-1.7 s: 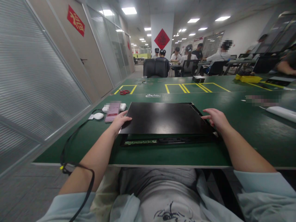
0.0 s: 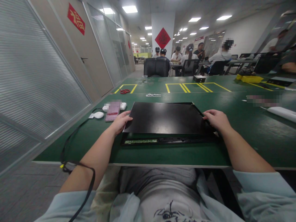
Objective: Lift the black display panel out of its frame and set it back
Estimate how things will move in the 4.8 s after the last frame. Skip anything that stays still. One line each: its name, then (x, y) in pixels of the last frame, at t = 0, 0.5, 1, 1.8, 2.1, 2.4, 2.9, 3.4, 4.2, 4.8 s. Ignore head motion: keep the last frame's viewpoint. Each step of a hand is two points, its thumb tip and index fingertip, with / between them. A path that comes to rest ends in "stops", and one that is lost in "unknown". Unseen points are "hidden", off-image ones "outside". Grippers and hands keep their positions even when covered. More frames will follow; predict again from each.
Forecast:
left hand: (133, 119)/(133, 112) (133, 120)/(133, 113) (133, 119)/(133, 112) (135, 117)/(133, 113) (135, 121)/(134, 117) (136, 122)/(135, 115) (137, 123)/(136, 117) (137, 123)/(136, 118) (133, 122)/(133, 114) (131, 117)/(130, 108)

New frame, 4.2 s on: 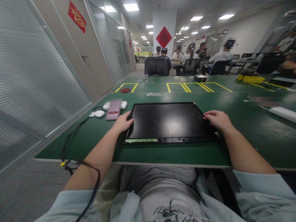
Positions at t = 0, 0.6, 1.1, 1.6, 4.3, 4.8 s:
black display panel: (167, 120) (166, 118) (166, 117) (167, 117) (232, 106) (227, 104)
left hand: (133, 121)/(133, 113) (131, 116)/(130, 107) (131, 114)/(128, 108) (132, 113)/(133, 111) (138, 119)/(138, 116) (138, 120)/(138, 117)
right hand: (206, 117)/(203, 116) (206, 117)/(203, 117) (205, 118)/(203, 117) (205, 118)/(202, 117) (233, 110)/(243, 110) (229, 112)/(235, 110)

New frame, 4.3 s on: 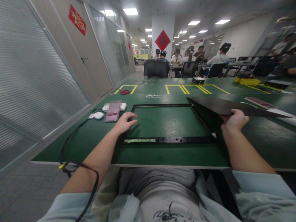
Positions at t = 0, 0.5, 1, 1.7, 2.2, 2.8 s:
black display panel: (229, 107) (224, 105) (220, 105) (217, 105) (214, 105) (190, 106)
left hand: (137, 121)/(137, 117) (137, 122)/(137, 118) (137, 122)/(137, 119) (137, 123)/(138, 120) (138, 121)/(138, 116) (135, 116)/(133, 110)
right hand: (230, 111)/(240, 112) (226, 113)/(232, 112) (222, 113)/(225, 111) (219, 114)/(221, 112) (214, 112)/(214, 109) (203, 115)/(200, 111)

